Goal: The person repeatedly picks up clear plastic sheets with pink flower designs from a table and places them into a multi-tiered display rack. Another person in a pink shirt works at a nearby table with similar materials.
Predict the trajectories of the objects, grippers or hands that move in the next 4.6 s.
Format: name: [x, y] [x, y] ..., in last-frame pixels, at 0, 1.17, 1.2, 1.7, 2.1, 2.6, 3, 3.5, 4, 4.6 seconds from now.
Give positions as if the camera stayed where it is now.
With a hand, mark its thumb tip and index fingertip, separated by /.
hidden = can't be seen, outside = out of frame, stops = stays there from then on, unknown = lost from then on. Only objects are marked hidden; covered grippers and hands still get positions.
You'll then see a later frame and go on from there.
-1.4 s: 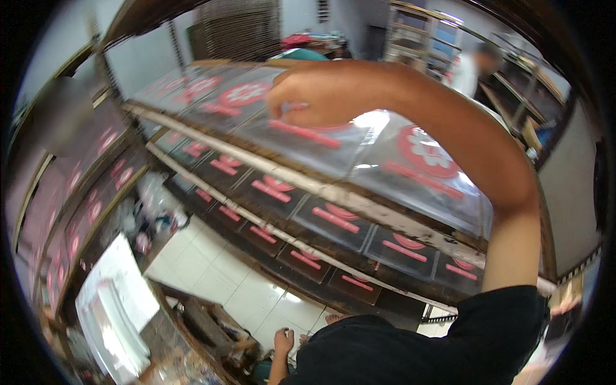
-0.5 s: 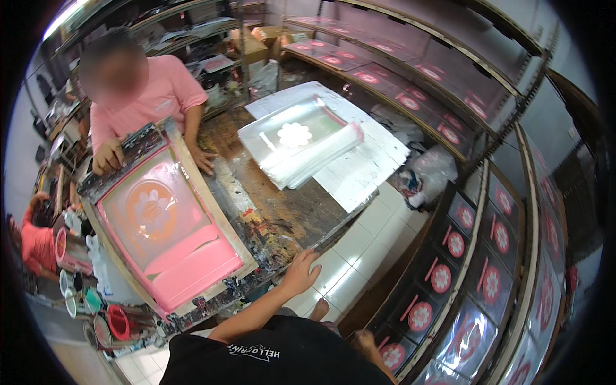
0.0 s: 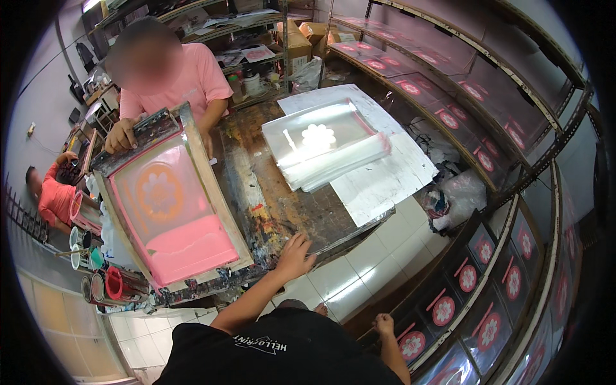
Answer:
clear plastic sheet with pink flower print: hidden [313, 223] [317, 228] [333, 333] outside hidden hidden hidden hidden hidden
left hand: [314, 256]/[310, 239] [368, 273]/[381, 256] [365, 282]/[379, 266] outside outside [287, 380]/[303, 379] [263, 337]/[267, 330] [268, 346]/[271, 339] [262, 340]/[273, 334] [264, 342]/[267, 335]
right hand: [377, 314]/[375, 317] [410, 270]/[401, 257] [403, 270]/[396, 258] [353, 382]/[364, 376] unknown

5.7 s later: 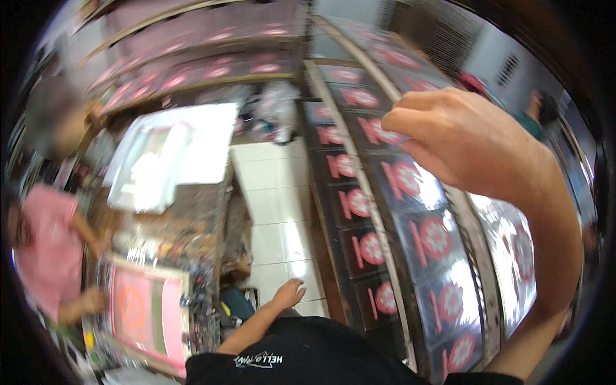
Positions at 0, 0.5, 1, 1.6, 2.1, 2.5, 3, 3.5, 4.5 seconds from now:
clear plastic sheet with pink flower print: hidden hidden hidden [116, 231] [155, 200] [225, 185] [325, 253] [425, 328] [456, 358]
left hand: [303, 289]/[301, 282] [266, 254]/[261, 246] [236, 230]/[226, 222] [210, 209]/[191, 198] [185, 183]/[178, 173] [265, 200]/[261, 181] [338, 298]/[348, 267] [326, 291]/[327, 274] [275, 344]/[272, 340]
right hand: [419, 149]/[407, 133] [266, 187]/[261, 183] [327, 257]/[328, 258] [303, 213]/[302, 213] [309, 226]/[308, 226] [271, 172]/[262, 175] [355, 257]/[347, 251] [463, 332]/[460, 328] [494, 339]/[493, 336]

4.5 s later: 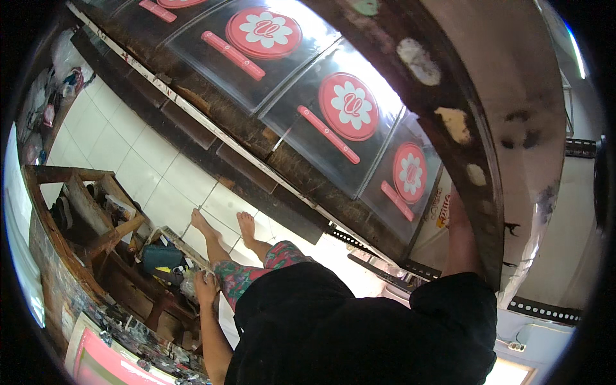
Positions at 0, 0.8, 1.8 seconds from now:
left hand: [209, 275]/[205, 272] [215, 279]/[212, 279] [154, 238]/[146, 231]
right hand: [446, 142]/[444, 138] [444, 118]/[442, 115] [215, 57]/[208, 60]

